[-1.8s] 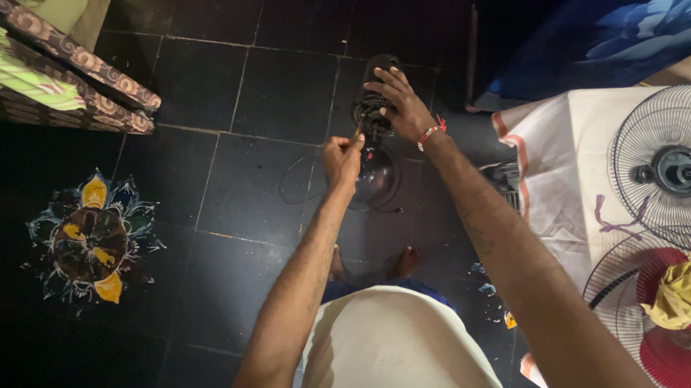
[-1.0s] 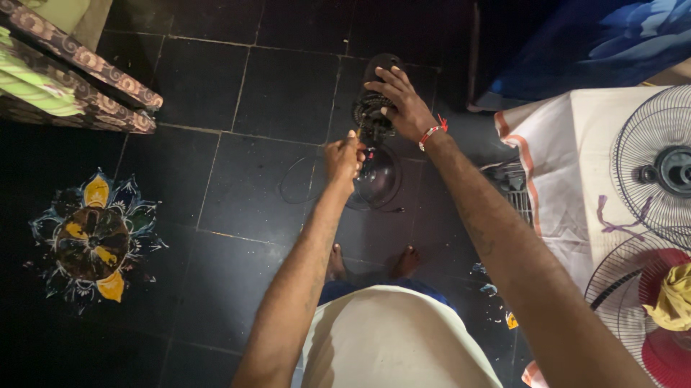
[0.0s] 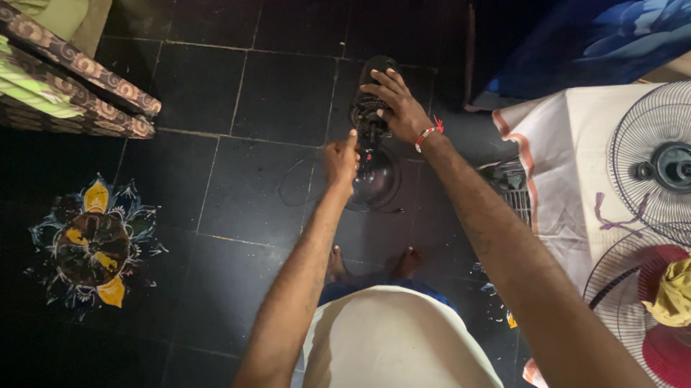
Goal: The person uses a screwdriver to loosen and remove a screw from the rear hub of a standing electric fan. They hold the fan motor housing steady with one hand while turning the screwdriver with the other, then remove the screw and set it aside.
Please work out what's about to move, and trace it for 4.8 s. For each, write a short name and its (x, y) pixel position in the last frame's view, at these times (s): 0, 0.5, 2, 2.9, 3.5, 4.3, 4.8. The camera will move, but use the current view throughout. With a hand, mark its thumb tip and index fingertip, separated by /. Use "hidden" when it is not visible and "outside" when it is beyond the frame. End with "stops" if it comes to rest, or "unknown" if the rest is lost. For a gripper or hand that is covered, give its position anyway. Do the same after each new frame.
left hand: (355, 133)/(356, 151) (353, 135)/(360, 150) (357, 136)/(360, 152) (356, 134)/(361, 151) (344, 132)/(345, 137) (348, 141)/(347, 142) (349, 143)/(348, 146)
right hand: (381, 116)/(362, 88) (382, 117)/(362, 89) (381, 117)/(363, 89) (380, 119)/(367, 79) (368, 132)/(363, 130) (379, 109)/(372, 118) (386, 106)/(384, 114)

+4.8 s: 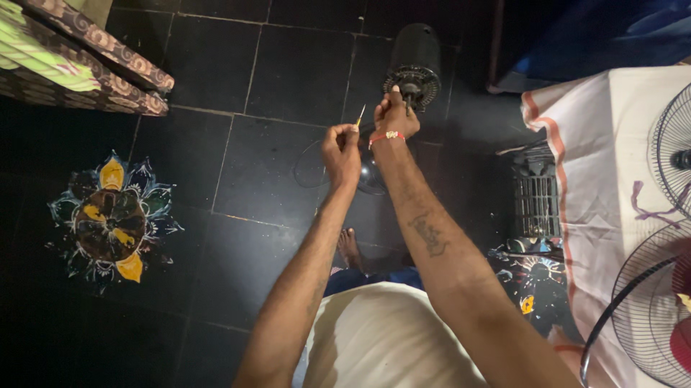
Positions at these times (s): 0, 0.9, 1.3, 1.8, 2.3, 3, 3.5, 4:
yellow-handled screwdriver: (357, 123) (366, 119) stops
left hand: (355, 128)/(354, 131) (362, 125)/(361, 127) (360, 124)/(359, 126) (367, 121)/(364, 117) stops

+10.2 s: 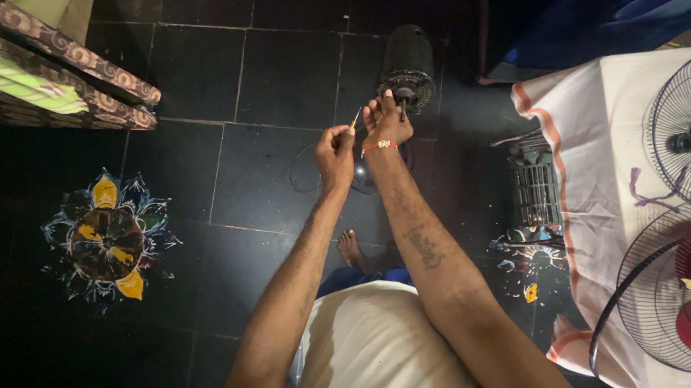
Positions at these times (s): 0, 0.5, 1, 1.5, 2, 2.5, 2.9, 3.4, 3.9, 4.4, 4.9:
yellow-handled screwdriver: (353, 124) (353, 125) (352, 125) (353, 124) (351, 121) (360, 118) (369, 113) (370, 114) stops
left hand: (351, 129)/(350, 128) (352, 130)/(350, 129) (350, 129)/(349, 129) (350, 130)/(349, 130) (351, 127)/(348, 123) (357, 128)/(354, 120) (364, 126)/(363, 113) (369, 123)/(362, 112) (370, 116)/(365, 115) (372, 113)/(365, 121) (379, 115)/(370, 117)

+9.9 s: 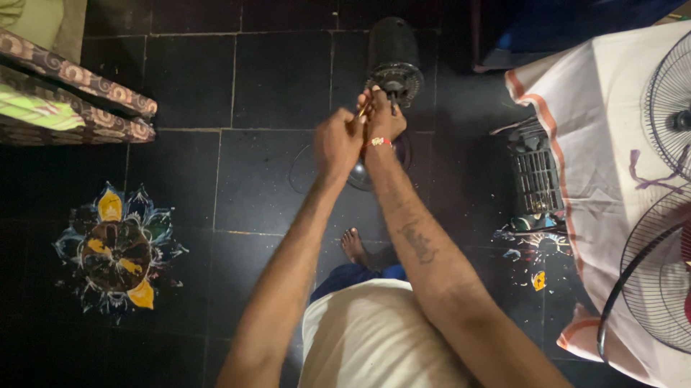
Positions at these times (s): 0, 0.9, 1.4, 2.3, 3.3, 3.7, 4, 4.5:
yellow-handled screwdriver: (363, 110) (376, 83) (378, 84) (357, 113) (353, 157) (354, 156) (365, 158) (392, 155)
small metal screw: hidden hidden hidden hidden (390, 163) (391, 170) (400, 169) (426, 167)
left hand: (362, 118)/(354, 124) (375, 91)/(372, 81) (379, 88)/(375, 78) (365, 118)/(361, 111) (378, 172)/(379, 166) (379, 173)/(378, 162) (387, 175)/(387, 166) (412, 175)/(414, 165)
right hand: (378, 87)/(374, 90) (385, 95)/(383, 97) (387, 97)/(383, 92) (377, 121)/(371, 112) (400, 173)/(412, 162) (398, 180)/(411, 172) (408, 176)/(422, 163) (433, 176)/(437, 161)

